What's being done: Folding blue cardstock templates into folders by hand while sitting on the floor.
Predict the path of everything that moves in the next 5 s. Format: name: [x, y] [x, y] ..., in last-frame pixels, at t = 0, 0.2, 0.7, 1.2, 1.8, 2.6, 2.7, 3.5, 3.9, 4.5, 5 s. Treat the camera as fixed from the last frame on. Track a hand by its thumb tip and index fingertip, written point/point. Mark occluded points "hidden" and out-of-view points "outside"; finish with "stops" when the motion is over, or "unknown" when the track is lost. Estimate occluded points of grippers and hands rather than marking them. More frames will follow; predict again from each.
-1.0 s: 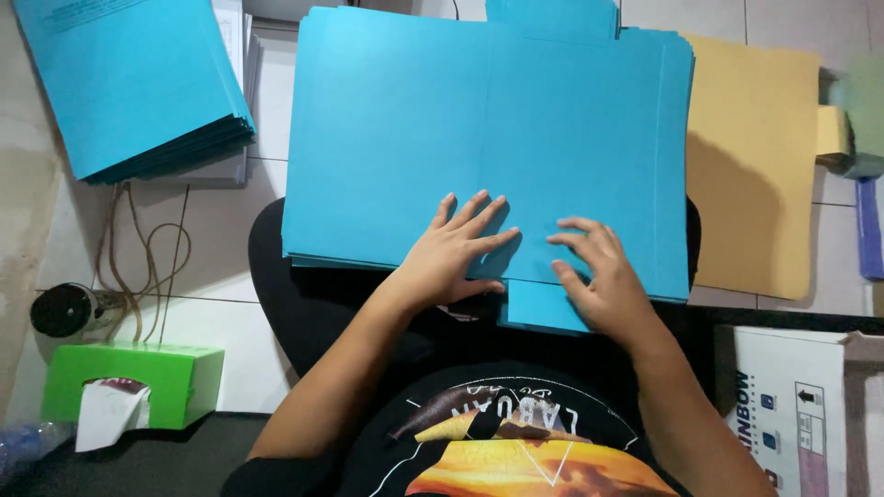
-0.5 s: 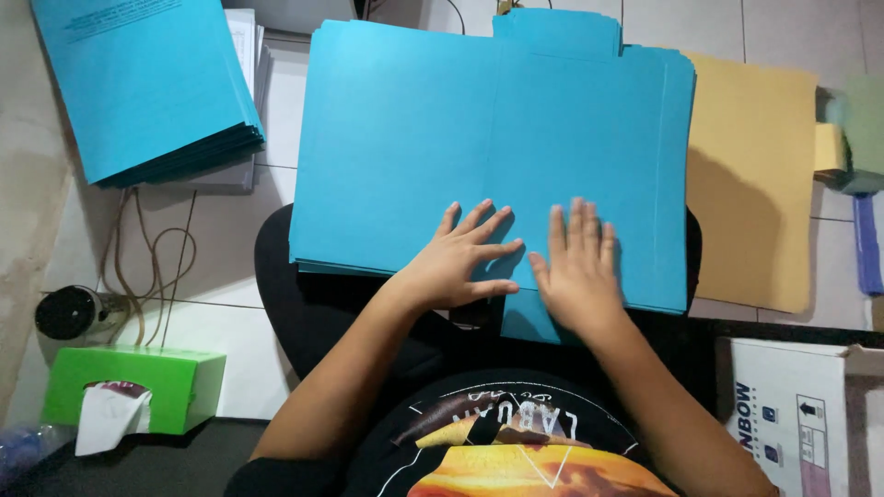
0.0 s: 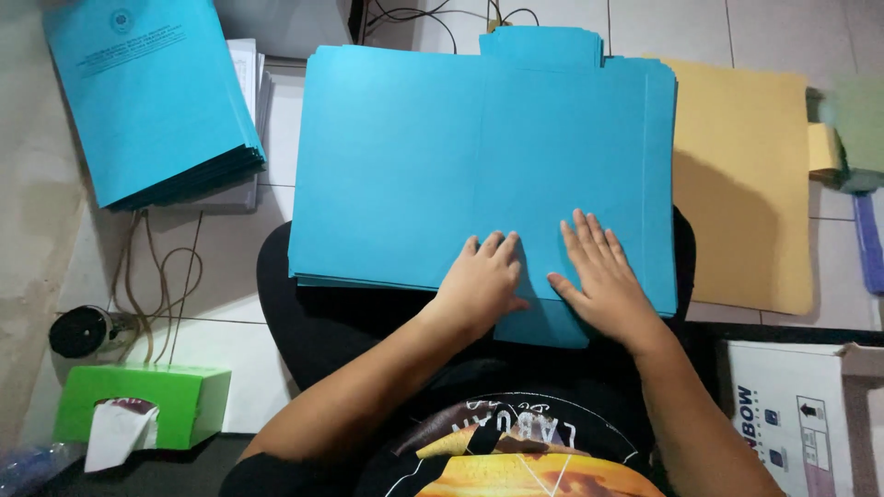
blue cardstock folder template: [483, 177] [484, 177] [476, 169] [424, 158] [402, 163] [400, 164] [400, 162] [401, 161] [401, 161] [404, 162] [499, 217]
left hand: [525, 308]/[515, 262] [520, 300]/[522, 263] [514, 272]/[523, 267] [447, 262]/[488, 242] [502, 293]/[538, 265] [501, 290]/[538, 265] [500, 290]/[537, 264] [502, 288]/[537, 262] [503, 288]/[537, 263] [502, 276]/[535, 253] [425, 314]/[481, 332]
right hand: [546, 276]/[561, 225] [552, 298]/[553, 249] [583, 278]/[556, 260] [627, 242]/[617, 212] [549, 268]/[550, 227] [543, 214]/[561, 169] [544, 183]/[564, 141] [546, 192]/[562, 147] [541, 249]/[555, 203] [551, 121]/[573, 87] [662, 170]/[660, 143]

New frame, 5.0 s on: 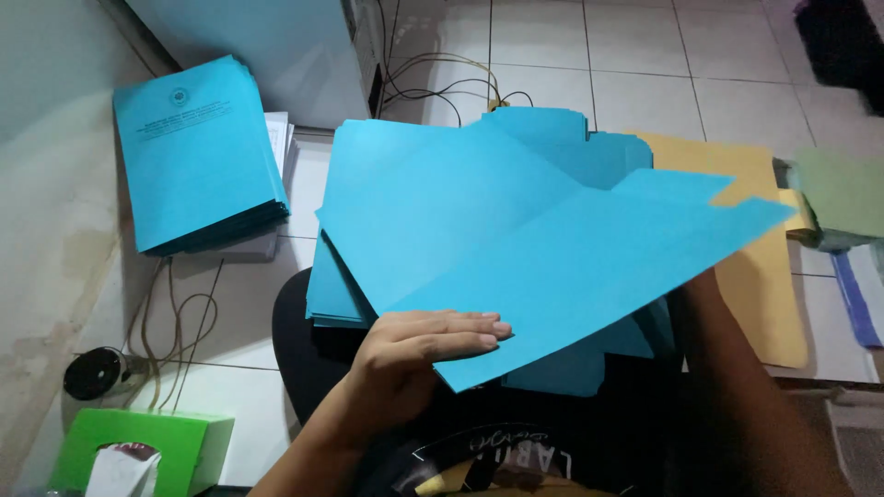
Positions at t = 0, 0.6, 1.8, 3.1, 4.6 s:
blue cardstock folder template: [504, 255] [484, 217] [478, 233] [477, 234] [471, 232]
left hand: [444, 330]/[492, 342] [360, 193]/[358, 176] [437, 182]/[433, 155] [400, 216]/[368, 194] [445, 269]/[422, 232]
right hand: [642, 219]/[639, 197] [598, 211]/[614, 189] [574, 229]/[590, 197] [550, 207]/[572, 176] [548, 245]/[571, 207]

